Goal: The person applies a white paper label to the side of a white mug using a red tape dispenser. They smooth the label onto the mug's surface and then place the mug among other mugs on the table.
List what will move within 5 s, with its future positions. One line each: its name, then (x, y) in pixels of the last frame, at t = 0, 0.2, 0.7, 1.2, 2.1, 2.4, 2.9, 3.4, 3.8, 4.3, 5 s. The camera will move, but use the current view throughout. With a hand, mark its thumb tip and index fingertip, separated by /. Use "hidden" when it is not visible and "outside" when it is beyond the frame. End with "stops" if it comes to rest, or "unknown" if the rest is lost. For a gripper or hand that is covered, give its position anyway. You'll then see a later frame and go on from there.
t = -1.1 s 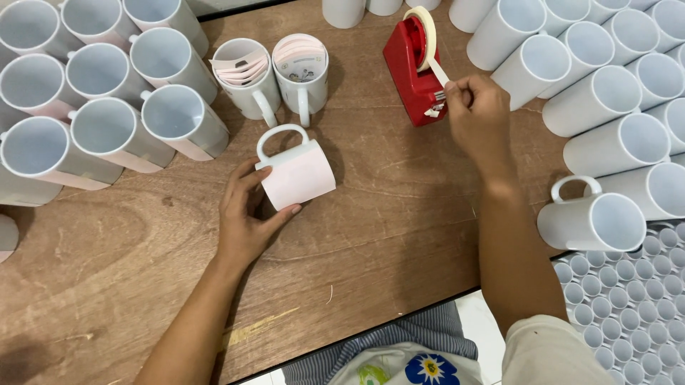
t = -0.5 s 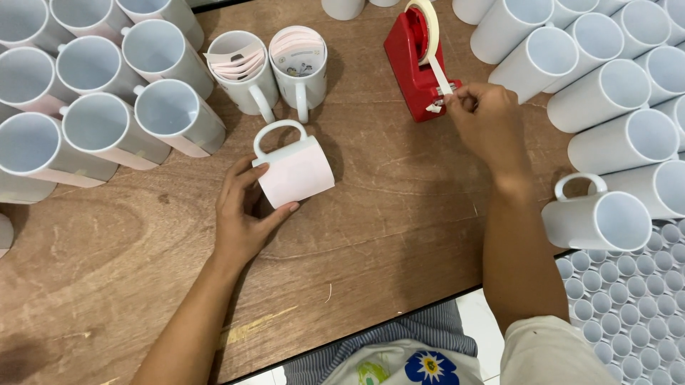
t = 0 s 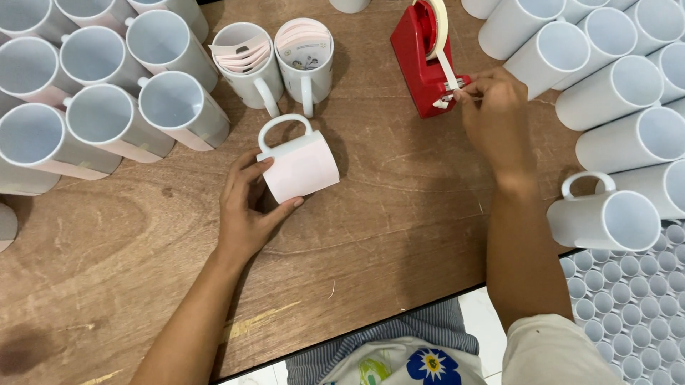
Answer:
small piece of tape: (456, 92) (457, 93) (468, 93) (476, 69) (303, 138) (297, 146) (293, 155) (292, 157) (296, 157) (299, 156) hidden
left hand: (298, 201)/(270, 161) (299, 202)/(270, 161) (300, 200)/(268, 161) (299, 202)/(270, 164) (297, 204)/(272, 165) (297, 206)/(274, 167) (298, 206)/(276, 169) (300, 207)/(277, 169) (300, 207)/(279, 170) (301, 208)/(285, 176) (300, 206)/(278, 169)
right hand: (457, 93)/(460, 97) (456, 91)/(458, 98) (462, 95)/(467, 95) (475, 71)/(473, 68) (299, 142)/(297, 140) (294, 150)/(293, 145) (287, 163)/(290, 152) (290, 167)/(290, 150) (293, 168)/(297, 144) (296, 154)/(327, 150) (300, 169)/(306, 149)

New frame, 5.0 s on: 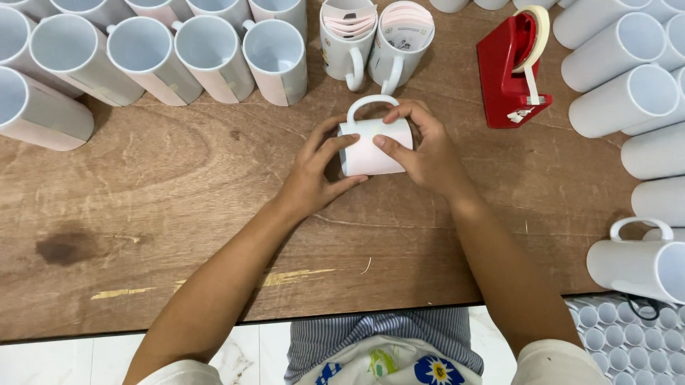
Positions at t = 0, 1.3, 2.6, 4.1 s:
small piece of tape: hidden (532, 80) (538, 105) (511, 100)
left hand: (364, 177)/(358, 135) (367, 171)/(354, 124) (367, 171)/(355, 126) (364, 166)/(350, 120)
right hand: (378, 140)/(388, 123) (533, 85)/(536, 91) (540, 107)/(564, 97) (513, 96)/(512, 100)

